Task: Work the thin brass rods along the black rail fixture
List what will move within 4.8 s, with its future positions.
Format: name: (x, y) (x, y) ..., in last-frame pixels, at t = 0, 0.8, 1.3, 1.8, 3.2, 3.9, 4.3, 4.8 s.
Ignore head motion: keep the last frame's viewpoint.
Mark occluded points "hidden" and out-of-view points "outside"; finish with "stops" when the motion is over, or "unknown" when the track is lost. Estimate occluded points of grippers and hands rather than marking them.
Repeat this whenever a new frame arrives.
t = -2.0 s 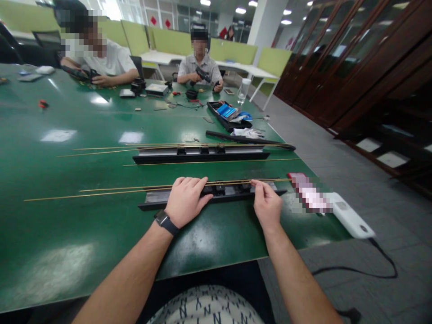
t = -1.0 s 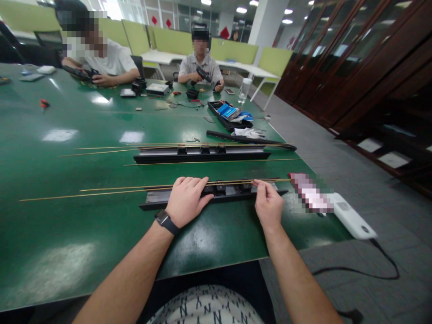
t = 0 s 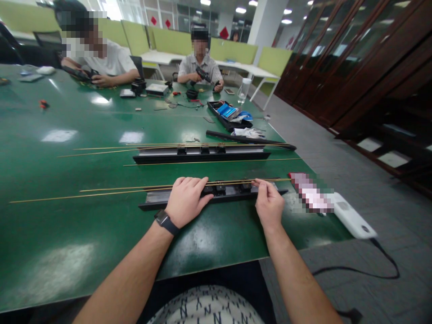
long thin brass rod: (168, 188) (162, 189) (158, 189) (157, 189) (153, 189) (151, 189) stops

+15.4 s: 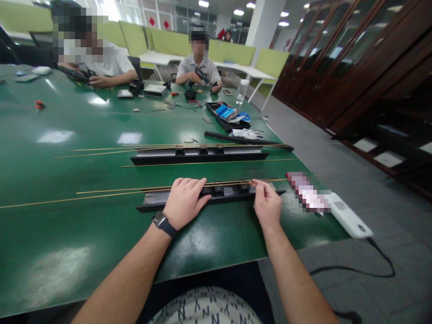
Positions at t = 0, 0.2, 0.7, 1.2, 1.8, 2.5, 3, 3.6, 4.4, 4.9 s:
long thin brass rod: (144, 192) (145, 192) (146, 192) (150, 191) (153, 191) (157, 190) (161, 191) (166, 190) (170, 190) (177, 189)

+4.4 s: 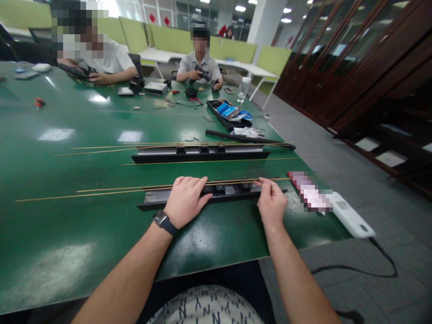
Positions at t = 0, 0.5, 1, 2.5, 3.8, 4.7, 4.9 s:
long thin brass rod: (171, 188) (178, 187) (178, 187) (192, 186) (204, 185) (211, 184) (210, 184)

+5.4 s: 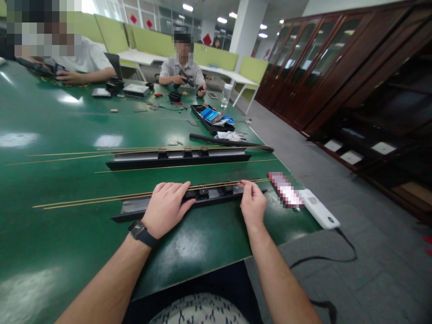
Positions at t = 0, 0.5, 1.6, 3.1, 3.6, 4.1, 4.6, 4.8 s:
long thin brass rod: (196, 188) (200, 187) (209, 186) (220, 185) (222, 185) (225, 184) stops

